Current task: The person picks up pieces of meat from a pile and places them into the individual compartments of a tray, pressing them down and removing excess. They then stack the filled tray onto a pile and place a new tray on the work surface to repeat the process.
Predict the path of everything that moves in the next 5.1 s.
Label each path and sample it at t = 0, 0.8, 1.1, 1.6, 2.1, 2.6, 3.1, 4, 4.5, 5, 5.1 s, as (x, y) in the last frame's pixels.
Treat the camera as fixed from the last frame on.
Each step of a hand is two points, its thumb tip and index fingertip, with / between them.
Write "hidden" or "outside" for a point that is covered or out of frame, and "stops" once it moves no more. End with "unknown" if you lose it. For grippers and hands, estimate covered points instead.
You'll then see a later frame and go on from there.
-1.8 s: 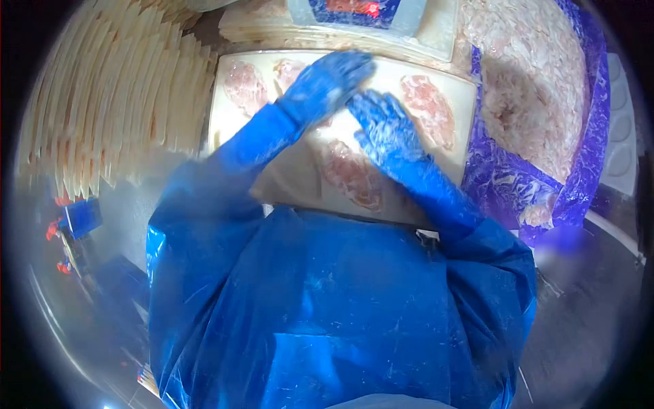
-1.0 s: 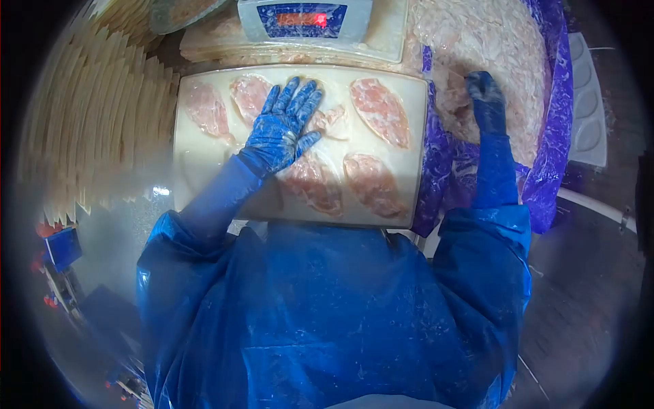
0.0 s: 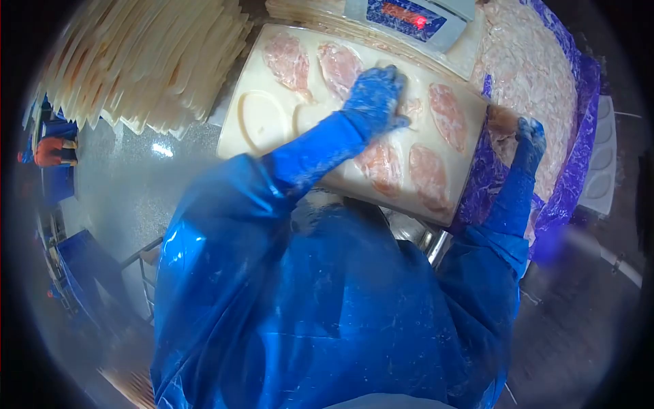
thin pink meat slice: (503, 123) (459, 102) (439, 88) (390, 100) (399, 98) (386, 83) (387, 94) (402, 102) (418, 107) (397, 100) (398, 93)
left hand: (411, 111)/(411, 80) (446, 91)/(452, 68) (424, 96)/(427, 76) (383, 88)/(398, 83) (371, 91)/(390, 85) (377, 75)/(388, 71) (370, 84)/(384, 83) (380, 110)/(394, 97) (410, 104)/(409, 103) (379, 87)/(400, 78) (373, 81)/(392, 66)
right hand: (520, 120)/(523, 119) (471, 87)/(471, 82) (455, 89)/(451, 84) (399, 110)/(401, 95) (410, 120)/(406, 114) (389, 98)/(394, 88) (393, 108)/(395, 96) (425, 128)/(423, 111) (425, 102)/(421, 98) (413, 110)/(412, 89) (408, 131)/(409, 108)

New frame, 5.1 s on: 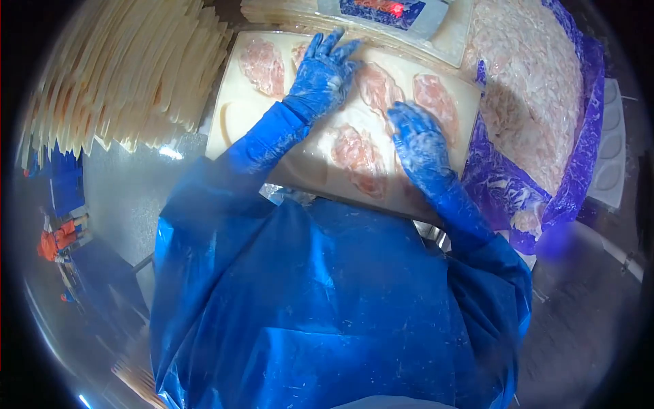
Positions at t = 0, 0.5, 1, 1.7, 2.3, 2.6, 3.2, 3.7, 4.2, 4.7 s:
pink meat slice: hidden hidden (499, 123) (298, 127) (299, 157) (302, 166) (305, 151) stops
pale pink meat slice: hidden hidden hidden hidden hidden hidden hidden hidden (507, 78) (371, 161)
left hand: (353, 78)/(372, 61) (427, 105)/(431, 70) (417, 89)/(419, 56) (268, 131)/(276, 119) (289, 142)/(303, 129) (296, 150)/(314, 125) (324, 173)/(332, 135) (320, 99)/(318, 63) (318, 100)/(315, 64) (197, 122)/(188, 97)
right hand: (393, 128)/(392, 104) (473, 134)/(475, 118) (513, 125)/(515, 119) (327, 156)/(323, 142) (310, 186)/(305, 175) (310, 173)/(301, 154) (358, 208)/(361, 171) (504, 109)/(515, 97) (509, 70)/(508, 63) (384, 118)/(359, 103)

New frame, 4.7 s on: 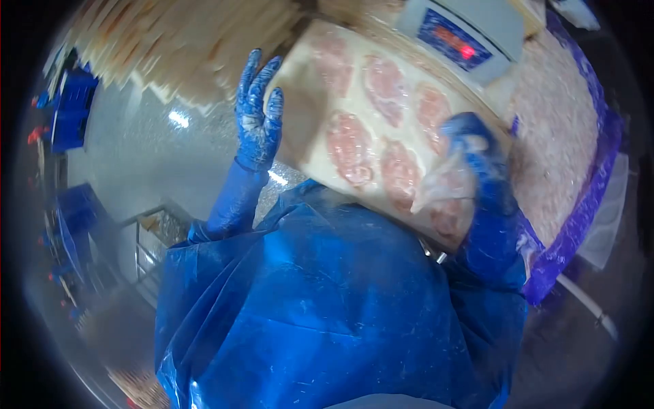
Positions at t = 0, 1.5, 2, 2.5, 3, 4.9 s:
pale pink meat slice: (445, 181) hidden (293, 113) (293, 113) (293, 113) hidden
left hand: (280, 90)/(276, 63) (337, 135)/(334, 98) (352, 103)/(357, 83) (390, 52)/(378, 16) (278, 112)/(272, 99) (67, 106)/(89, 18)
right hand: (460, 150)/(442, 131) (495, 158)/(503, 140) (501, 143)/(507, 132) (508, 149)/(507, 138) (540, 160)/(533, 148) unknown

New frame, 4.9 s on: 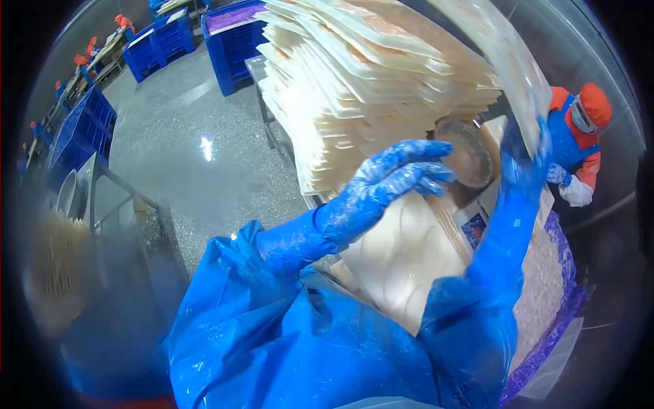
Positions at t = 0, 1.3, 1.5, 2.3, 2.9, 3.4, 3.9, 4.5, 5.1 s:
clump of raw meat pieces: hidden (485, 336) (496, 324) (446, 293) stops
pink meat slice: hidden hidden hidden (427, 285) (427, 231) (411, 226) (410, 217) (407, 226) (410, 227)
left hand: (424, 174)/(447, 145) (500, 337)/(507, 333) (516, 330)/(527, 316) (431, 277)/(436, 270) (437, 219)/(438, 221) (403, 218)/(415, 216) (412, 270)/(429, 252) (405, 213)/(413, 214) (410, 221)/(421, 214)
right hand: (527, 126)/(528, 112) (487, 335)/(492, 333) (495, 321)/(497, 318) (437, 282)/(445, 279) (430, 242)/(431, 236) (429, 231)/(429, 223) (440, 279)/(445, 270) (403, 245)/(402, 234) (420, 273)/(419, 260)

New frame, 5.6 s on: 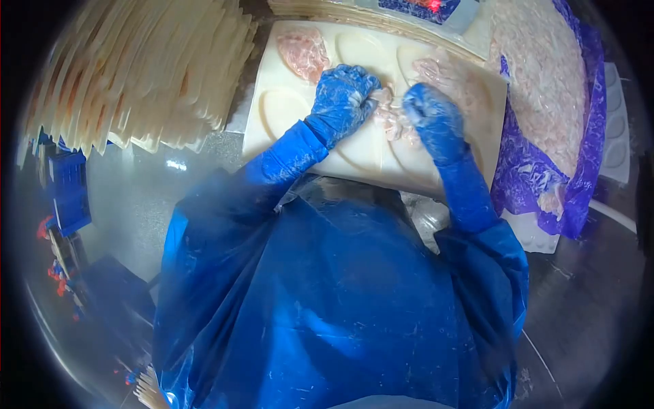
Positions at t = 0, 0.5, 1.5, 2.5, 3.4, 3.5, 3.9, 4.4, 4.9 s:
orange-pink meat slice: (388, 107) (281, 93) (263, 138) (280, 140) (261, 142) (288, 123) stops
pale pink meat slice: hidden hidden hidden hidden hidden hidden hidden (406, 121) (378, 67)
left hand: (376, 98)/(373, 83) (294, 113)/(298, 95) (272, 117)/(278, 108) (289, 129)/(295, 119) (271, 134)/(279, 106) (282, 122)/(282, 88) (337, 104)/(330, 64) (381, 112)/(382, 101) (355, 84)/(358, 74)
right hand: (412, 102)/(407, 96) (328, 86)/(325, 64) (307, 136)/(300, 126) (321, 151)/(325, 137) (313, 117)/(310, 111) (329, 140)/(323, 134) (447, 121)/(450, 108) (441, 119)/(445, 111) (408, 48)/(406, 34)

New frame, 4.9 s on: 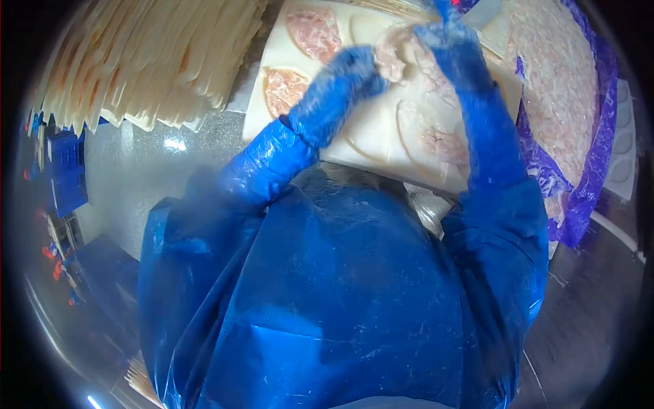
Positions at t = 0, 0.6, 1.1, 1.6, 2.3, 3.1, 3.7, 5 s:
pale pink meat slice: (395, 51) (386, 49) (370, 42) (378, 48) stops
small pale meat slice: (446, 146) (446, 146) (446, 146) (446, 146) (448, 153) (371, 122) (379, 118) (377, 142)
left hand: (369, 67)/(373, 57) (353, 43)/(374, 33) (340, 19)/(351, 6) (391, 30)/outside (439, 150)/(441, 136) (340, 144)/(352, 129) (369, 110)/(369, 103) (382, 128)/(401, 91)
right hand: (427, 36)/(426, 21) (409, 30)/(399, 16) (399, 53)/(389, 41) (437, 85)/(429, 71) (455, 156)/(459, 146) (385, 99)/(385, 87) (399, 109)/(399, 109) (476, 93)/(482, 76)

